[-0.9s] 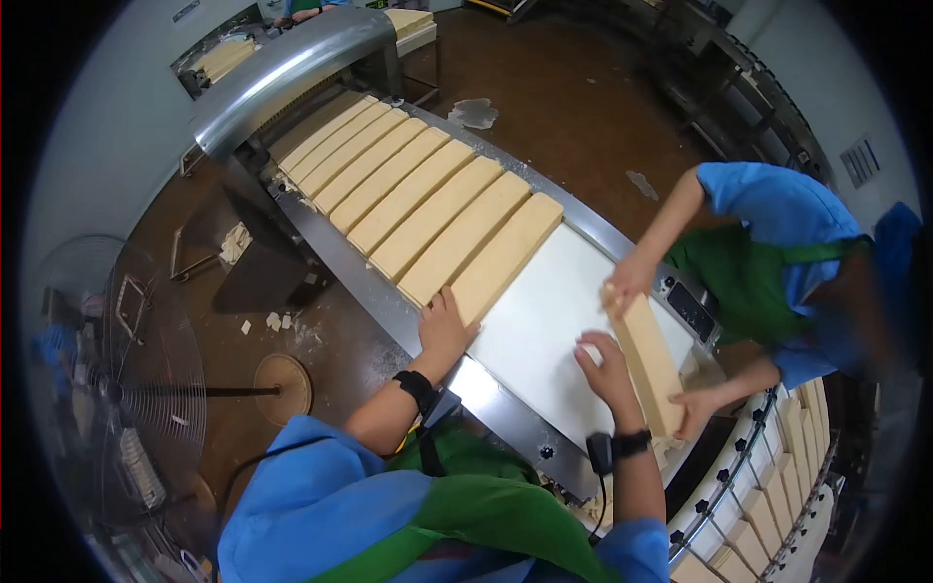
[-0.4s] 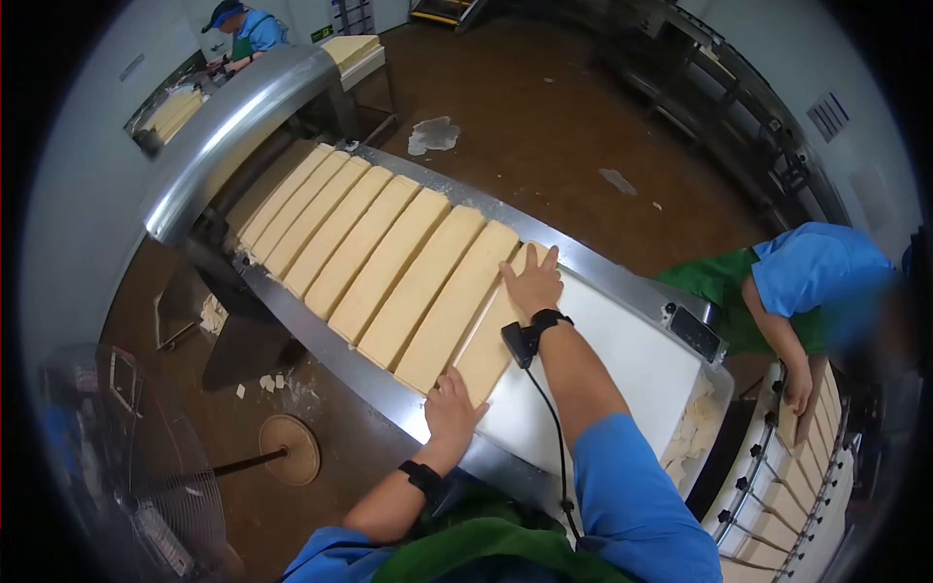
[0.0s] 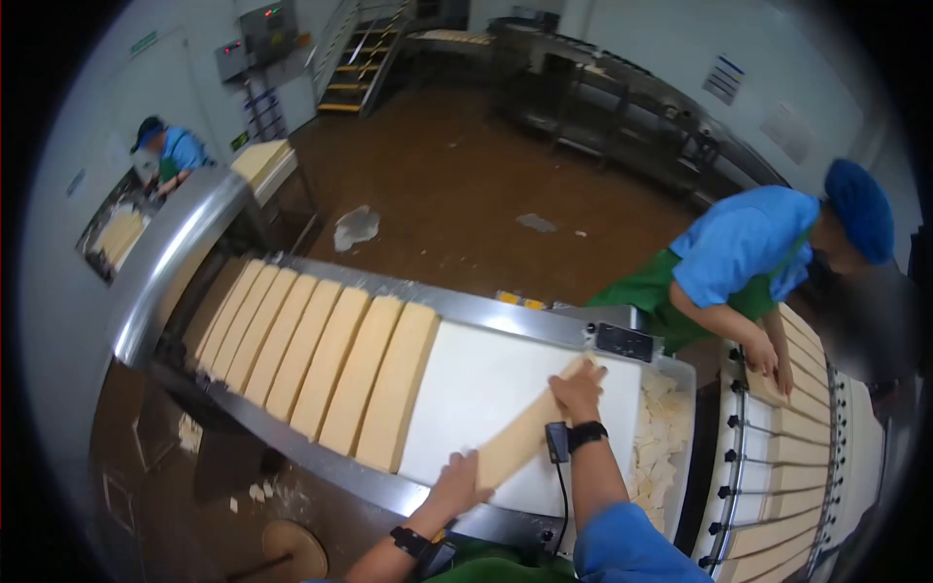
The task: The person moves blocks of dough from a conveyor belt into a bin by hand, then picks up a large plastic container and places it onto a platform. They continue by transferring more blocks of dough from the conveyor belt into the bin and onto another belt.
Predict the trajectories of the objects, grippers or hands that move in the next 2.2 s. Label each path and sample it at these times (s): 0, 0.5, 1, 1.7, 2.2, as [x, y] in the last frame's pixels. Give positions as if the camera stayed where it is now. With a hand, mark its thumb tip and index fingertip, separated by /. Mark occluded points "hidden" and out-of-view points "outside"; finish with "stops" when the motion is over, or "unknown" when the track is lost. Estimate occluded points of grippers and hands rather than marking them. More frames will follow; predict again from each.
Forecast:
long pale dough block: [528, 430] [698, 496] [747, 509] [782, 513] [779, 516]
left hand: [492, 493]/[470, 450] [637, 514]/[653, 480] [726, 524]/[747, 495] [734, 517]/[749, 501] [625, 525]/[629, 524]
right hand: [550, 378]/[590, 362] [731, 478]/[749, 484] [769, 500]/[764, 506] [759, 509]/[775, 497] [738, 518]/[760, 507]

